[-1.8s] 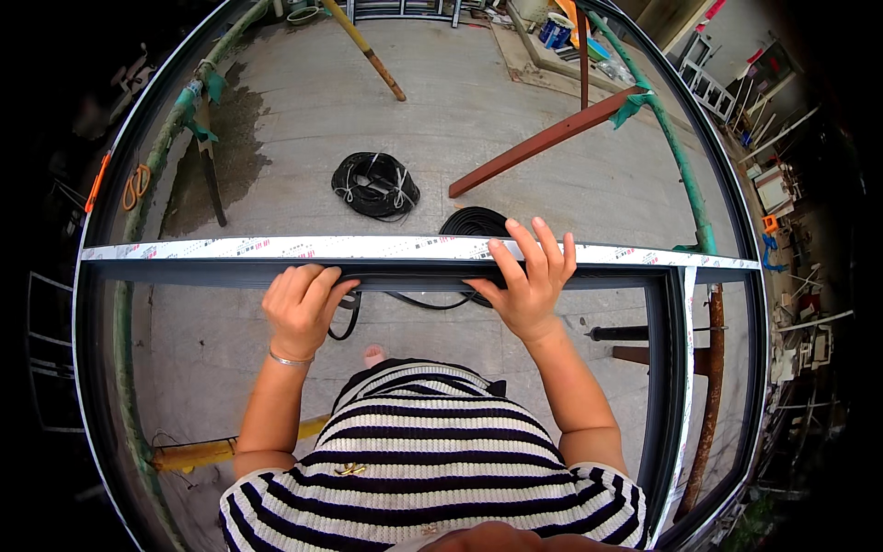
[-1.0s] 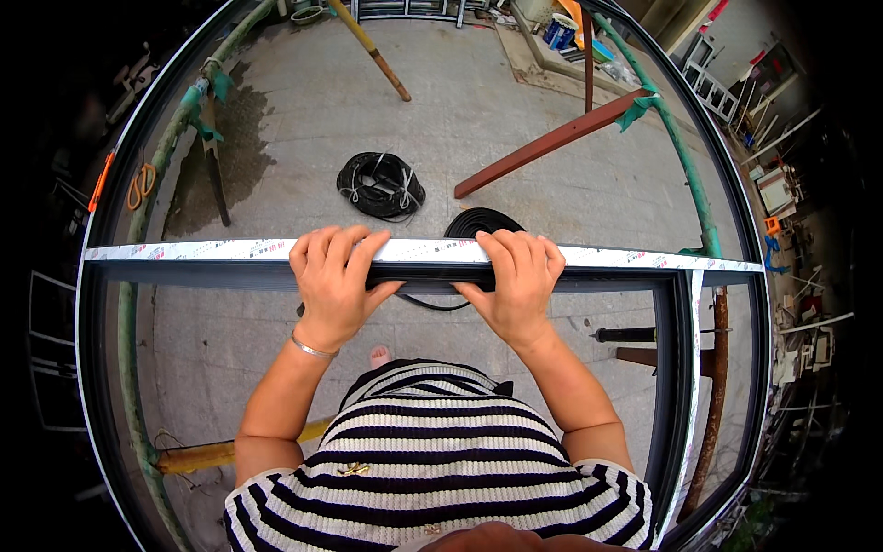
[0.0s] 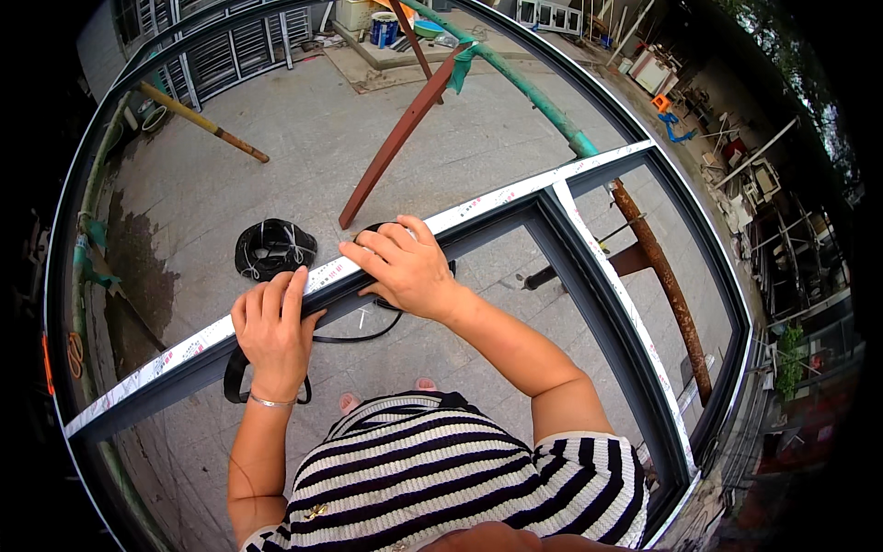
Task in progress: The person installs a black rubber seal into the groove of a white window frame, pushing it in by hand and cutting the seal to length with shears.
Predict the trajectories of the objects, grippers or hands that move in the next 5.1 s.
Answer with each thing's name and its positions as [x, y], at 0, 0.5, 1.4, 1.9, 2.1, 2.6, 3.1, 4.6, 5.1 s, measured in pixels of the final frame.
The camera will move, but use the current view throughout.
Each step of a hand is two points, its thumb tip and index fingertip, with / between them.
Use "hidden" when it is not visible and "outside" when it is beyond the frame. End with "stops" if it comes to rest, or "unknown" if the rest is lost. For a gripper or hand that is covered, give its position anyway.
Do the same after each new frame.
black rubber seal strip: [331, 291] [361, 260] [343, 268] [351, 288] [366, 281] [359, 274] [389, 264] [287, 273] [292, 275]
left hand: [315, 313]/[303, 269] [390, 269]/[414, 219] [399, 252]/[418, 268] [397, 263]/[410, 273] [401, 257]/[417, 265] [387, 271]/[386, 249] [341, 281]/[338, 245] [513, 202]/[510, 174] [514, 200]/[508, 174]
right hand: [360, 292]/[341, 247] [439, 271]/[451, 230] [487, 212]/[470, 231] [498, 217]/[484, 237] [501, 212]/[489, 233] [559, 240]/[584, 204] [532, 213]/[548, 192] [527, 230]/[532, 207] [533, 230]/[541, 207]

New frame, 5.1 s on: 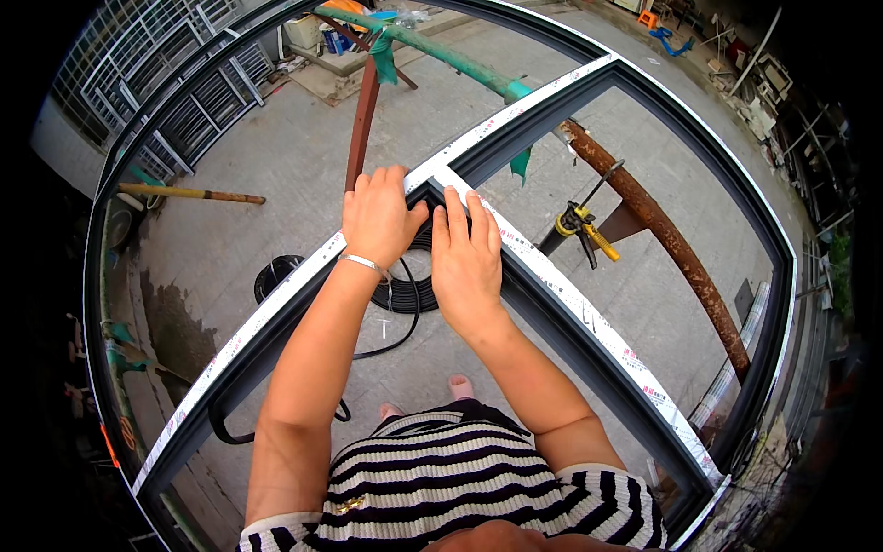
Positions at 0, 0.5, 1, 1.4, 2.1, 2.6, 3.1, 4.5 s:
black rubber seal strip: [292, 315] [292, 316] [317, 314] [347, 304] [290, 355] [290, 355] [289, 379] [308, 368]
left hand: [418, 207]/[403, 179] [416, 206]/[399, 181] [424, 207]/[408, 179] [432, 204]/[416, 183] [374, 350]/[376, 344] [258, 434]/[239, 435] [224, 453]/[210, 451] [210, 429]/[200, 440]
right hand: [440, 241]/[443, 209] [437, 238]/[441, 209] [448, 229]/[444, 211] [459, 209]/[449, 203] [398, 272]/[397, 257] [265, 387]/[229, 363] [259, 379]/[216, 356] [252, 392]/[214, 365]

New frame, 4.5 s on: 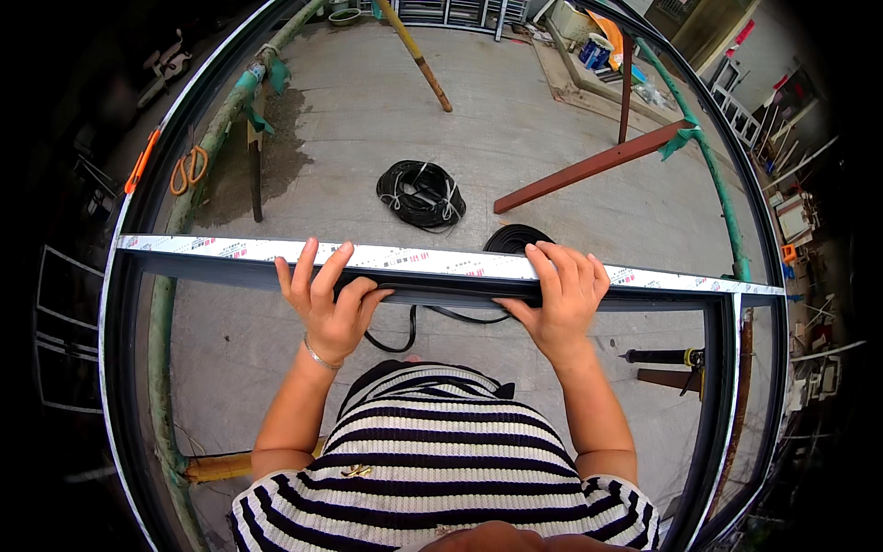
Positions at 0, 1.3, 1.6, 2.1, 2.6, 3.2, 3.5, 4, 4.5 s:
black rubber seal strip: [435, 287] [439, 290] [444, 280] [436, 266] [431, 261] [425, 261] [429, 266] [390, 288] [403, 286]
left hand: [388, 285]/[367, 288] [395, 291]/[378, 264] [401, 287]/[390, 240] [417, 286]/[407, 236] [442, 283]/[446, 238] [457, 282]/[469, 239] [474, 285]/[481, 241] [333, 314]/[299, 285] [358, 321]/[348, 300]
right hand: [504, 299]/[531, 249] [500, 298]/[529, 253] [499, 296]/[527, 251] [451, 289]/[478, 241] [474, 283]/[488, 240] [512, 287]/[523, 244] [547, 291]/[560, 247] [605, 309]/[628, 256] [472, 315]/[461, 246]

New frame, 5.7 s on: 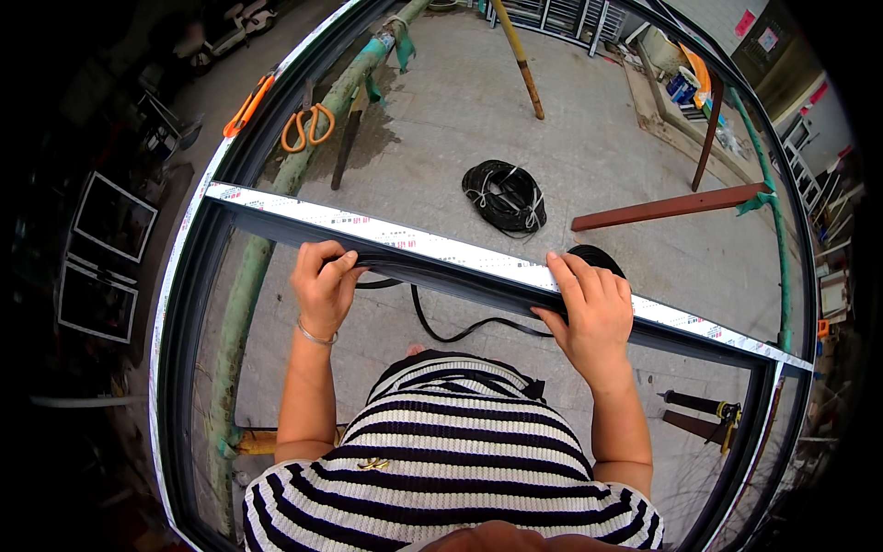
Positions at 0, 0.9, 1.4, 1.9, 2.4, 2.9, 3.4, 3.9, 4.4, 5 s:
black rubber seal strip: [435, 276] [435, 274] [423, 266] [408, 246] [435, 251] [461, 255] [474, 263] [489, 272] [496, 273] [631, 322]
left hand: [361, 264]/[352, 255] [369, 259]/[352, 250] [385, 255]/[365, 233] [389, 254]/[375, 208] [410, 260]/[405, 215] [452, 269]/[463, 231] [482, 282]/[503, 242] [515, 300]/[533, 255] [504, 287]/[529, 249] [603, 321]/[642, 293]
right hand: [540, 313]/[552, 256] [514, 307]/[527, 254] [480, 292]/[489, 242] [418, 268]/[429, 224] [447, 277]/[462, 227] [476, 281]/[501, 236] [517, 296]/[546, 252] [540, 305]/[572, 262] [585, 316]/[619, 278] [686, 342]/[718, 313]

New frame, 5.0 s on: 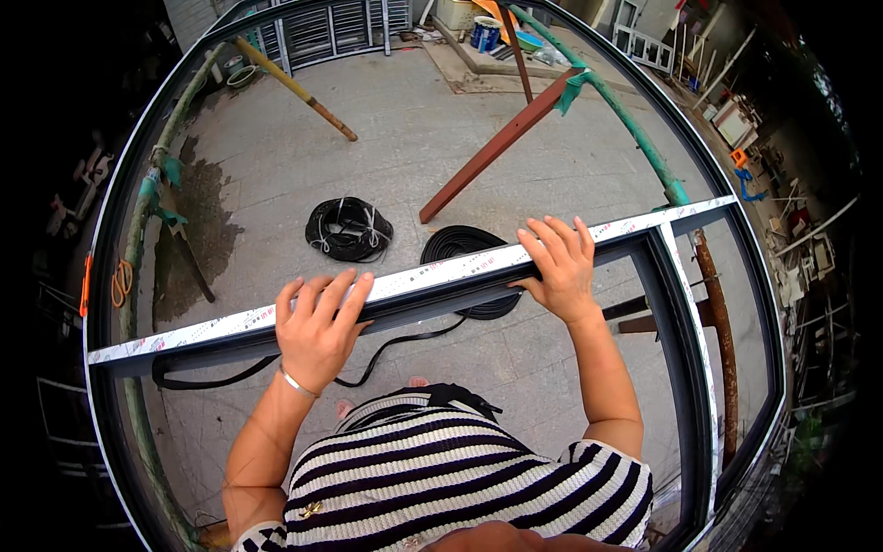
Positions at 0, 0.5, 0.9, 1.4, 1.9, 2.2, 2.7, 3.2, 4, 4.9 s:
black rubber seal strip: [428, 298] [187, 362] [171, 363] [219, 349] [130, 385] [131, 371] [145, 357] [154, 358] [161, 351] [167, 344]
left hand: [363, 321]/[366, 278] [342, 311]/[347, 279] [167, 369]/[136, 349] [224, 375]/[218, 370] [123, 416]/[122, 413] [133, 395]/[120, 387] [133, 370]/[120, 367] [132, 376]/[121, 378] [134, 368]/[122, 371] [139, 363]/[121, 334]
right hand: [511, 282]/[519, 233] [570, 261]/[577, 222] [561, 267]/[575, 215] [259, 347]/[228, 304] [252, 355]/[218, 312] [249, 353]/[215, 310] [204, 367]/[170, 330] [201, 359]/[161, 328] [203, 352]/[167, 326] [196, 352]/[168, 321]

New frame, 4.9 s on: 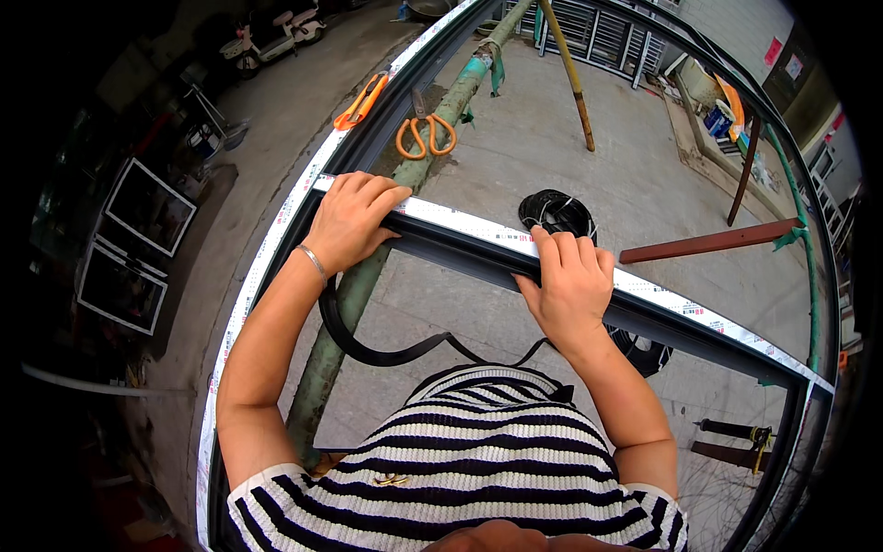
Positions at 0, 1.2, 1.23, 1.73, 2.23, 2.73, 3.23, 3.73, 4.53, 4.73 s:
black rubber seal strip: [448, 240] [472, 245] [472, 245] [510, 263] [420, 239] [515, 262] [369, 252] stops
left hand: [390, 237]/[408, 191] [465, 256]/[474, 212] [465, 256]/[473, 211] [502, 270]/[518, 224] [541, 285]/[560, 242] [492, 242]/[501, 178] [379, 329]/[372, 322] [391, 328]/[383, 324] [612, 320]/[609, 308] [639, 347]/[638, 338]
right hand: [521, 279]/[536, 233] [489, 263]/[509, 238] [489, 263]/[508, 236] [535, 284]/[553, 234] [590, 304]/[605, 251] [598, 305]/[608, 251] [589, 303]/[600, 248] [586, 309]/[600, 256] [747, 449]/[746, 452] [712, 471]/[707, 476]

